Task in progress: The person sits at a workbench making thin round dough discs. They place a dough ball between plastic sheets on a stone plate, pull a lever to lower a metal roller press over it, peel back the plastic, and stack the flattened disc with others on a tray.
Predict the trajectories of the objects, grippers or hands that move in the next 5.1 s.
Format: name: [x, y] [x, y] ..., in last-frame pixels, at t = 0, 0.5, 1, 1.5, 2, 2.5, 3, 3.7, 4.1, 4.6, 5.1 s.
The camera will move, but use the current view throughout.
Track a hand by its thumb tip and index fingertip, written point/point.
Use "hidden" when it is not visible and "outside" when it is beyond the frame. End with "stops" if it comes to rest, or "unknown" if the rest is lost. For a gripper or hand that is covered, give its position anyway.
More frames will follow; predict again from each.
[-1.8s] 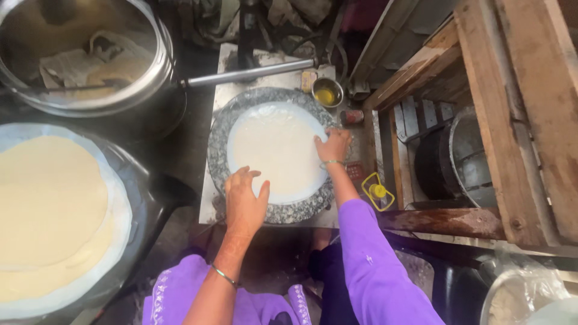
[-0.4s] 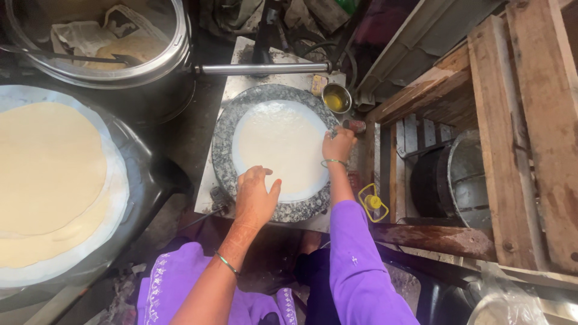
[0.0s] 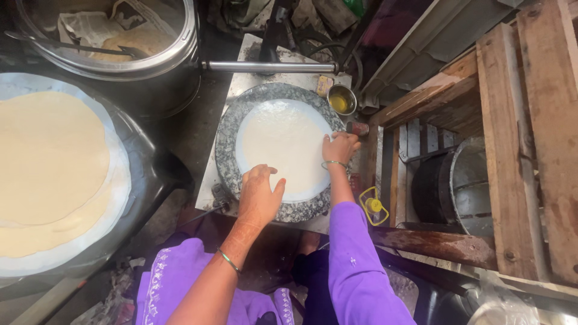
round translucent plastic sheet: [284, 150] [284, 149] [286, 149] [269, 142] [268, 140] [287, 145] [283, 147] [268, 142] [256, 132] [248, 132] [254, 114]
left hand: [283, 182]/[274, 171] [283, 182]/[274, 171] [283, 181]/[275, 170] [269, 169]/[252, 158] [289, 162]/[285, 144] [288, 151]/[280, 140] [293, 165]/[285, 158] [263, 139]/[257, 144] [259, 145]/[243, 146] [232, 135]/[227, 133] [223, 122]/[223, 117]
right hand: [325, 135]/[334, 136] [329, 131]/[339, 135] [326, 134]/[334, 128] [277, 156]/[278, 152] [287, 155]/[287, 151] [327, 138]/[331, 132] [321, 155]/[328, 152] [284, 169]/[286, 166] [259, 172]/[259, 168] [249, 200]/[266, 156] [255, 164]/[256, 138]

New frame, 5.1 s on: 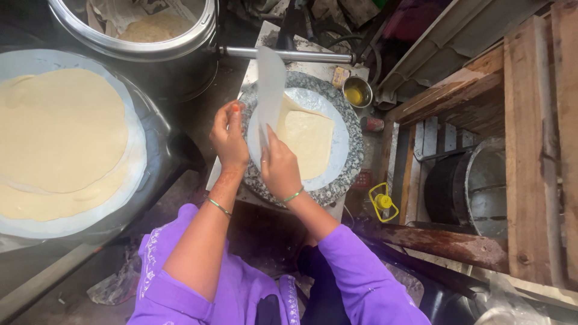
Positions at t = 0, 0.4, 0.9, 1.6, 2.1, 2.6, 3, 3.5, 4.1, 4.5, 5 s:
round translucent plastic sheet: [268, 101] [253, 93] [220, 110] [181, 111] [223, 95] [214, 94] [213, 96] [231, 104] [235, 105] stops
left hand: [237, 108]/[238, 103] [253, 120]/[236, 110] [189, 124]/[182, 117] [160, 158]/[150, 142] [202, 148]/[198, 131] [196, 146]/[191, 131] [196, 150]/[191, 135] [207, 153]/[203, 137] stops
right hand: [266, 151]/[269, 124] [258, 154]/[246, 133] [250, 162]/[258, 139] [337, 165]/[337, 167] [335, 152]/[336, 160] [336, 146]/[336, 147] [337, 147]/[348, 143] [328, 142]/[333, 145] [327, 138]/[329, 139] [332, 137]/[334, 139] [327, 147]/[329, 136]

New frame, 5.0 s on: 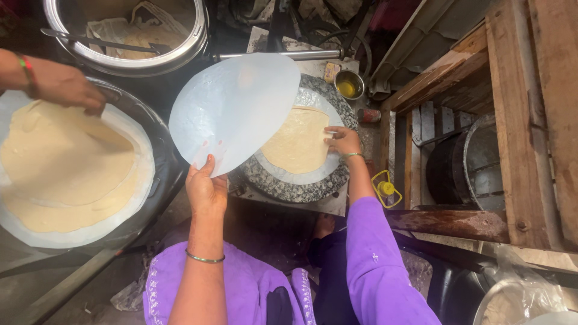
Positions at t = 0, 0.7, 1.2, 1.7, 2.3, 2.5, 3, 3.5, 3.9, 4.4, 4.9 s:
round translucent plastic sheet: [233, 111] [235, 110] [237, 112] [238, 110] [251, 97] [255, 92] [253, 88] [244, 76] [217, 19] [198, 33] [290, 124]
flat dough disc on plastic sheet: [296, 141] [297, 142] [297, 142] [297, 142] [297, 142] [297, 142] [302, 139] [303, 132] [260, 143] [62, 125] [62, 125]
left hand: [210, 155]/[205, 142] [211, 155]/[206, 142] [211, 157]/[206, 144] [212, 154]/[207, 142] [225, 141]/[221, 132] [227, 136]/[223, 128] [227, 133]/[225, 124] [220, 129]/[219, 120] [179, 112]/[176, 92] [177, 107]/[173, 94] [253, 135]/[249, 127]
right hand: [325, 140]/[325, 129] [334, 143]/[336, 130] [300, 129]/[307, 111] [314, 119]/[331, 102] [335, 115]/[362, 125] [339, 106]/[359, 123] [340, 102]/[370, 117] [339, 103]/[343, 100] [272, 56]/[271, 42] [204, 118]/[204, 107] [354, 134]/[343, 135]

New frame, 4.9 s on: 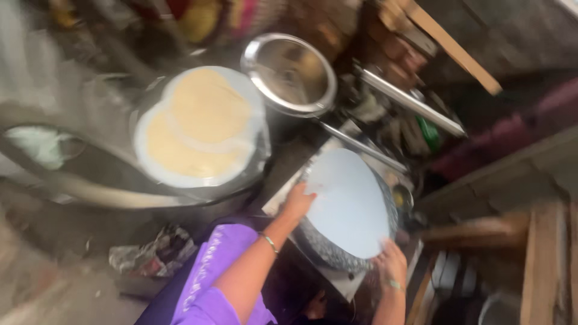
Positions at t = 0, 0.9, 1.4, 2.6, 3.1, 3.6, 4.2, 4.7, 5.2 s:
round translucent plastic sheet: [348, 202] [347, 219] stops
left hand: [317, 194]/[316, 186] [309, 217]/[306, 204] [309, 220]/[304, 205] [306, 220]/[303, 211] [306, 221]/[305, 216] [316, 219]/[315, 217] [320, 207]/[321, 207] [311, 201]/[313, 201] [299, 193]/[299, 195]
right hand: [391, 241]/[379, 237] [368, 246]/[373, 241] [370, 251]/[377, 253] [406, 186]/[403, 191] [391, 190]/[392, 197] [391, 203]/[387, 201] [325, 203]/[342, 188] [340, 199]/[364, 198] [364, 250]/[375, 247]

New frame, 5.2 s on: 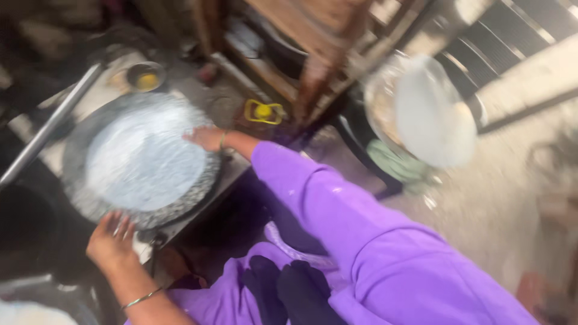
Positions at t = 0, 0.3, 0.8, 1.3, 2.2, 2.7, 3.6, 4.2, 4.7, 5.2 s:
small lump of dough: hidden hidden hidden hidden [361, 65] [322, 95] [222, 174] [189, 252] [195, 243] [202, 227]
left hand: [105, 215]/[111, 211] [122, 219]/[126, 216] [146, 228]/[145, 224] [147, 230]/[147, 225] [160, 222]/[161, 217] [158, 227]/[158, 221] [203, 190]/[199, 181] [149, 242]/[179, 239] [162, 236]/[187, 231] [181, 214]/[186, 209]
right hand: [182, 143]/[185, 125] [325, 120]/[331, 111] [367, 109]/[367, 106] [364, 104]/[364, 104] [368, 74]/[360, 61] [364, 116]/[362, 110] [228, 190]/[216, 162] [322, 122]/[318, 115] [361, 108]/[365, 107] [362, 98]/[367, 87]

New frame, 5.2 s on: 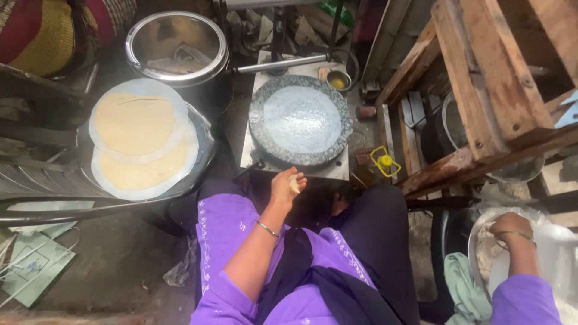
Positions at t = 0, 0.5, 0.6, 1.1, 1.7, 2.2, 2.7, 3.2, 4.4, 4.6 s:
small lump of dough: [294, 185] [299, 183] [298, 181] [314, 179] [313, 179] [303, 178] [309, 172] [304, 177] [302, 179] [296, 175]
left hand: [293, 166]/[296, 167] [296, 164]/[303, 166] [293, 165]/[302, 165] [313, 176]/[322, 167] [311, 176]/[315, 167] [294, 174]/[299, 167] [310, 172]/[311, 165] [299, 164]/[300, 166] [315, 180]/[310, 183] [307, 167]/[303, 183]
right hand: [480, 219]/[492, 217] [326, 182]/[319, 172] [311, 186]/[304, 176] [316, 183]/[324, 164] [317, 177]/[320, 172] [306, 191]/[310, 178] [319, 174]/[317, 170] [304, 184]/[307, 170] [318, 173]/[321, 168] [322, 169]/[324, 167]

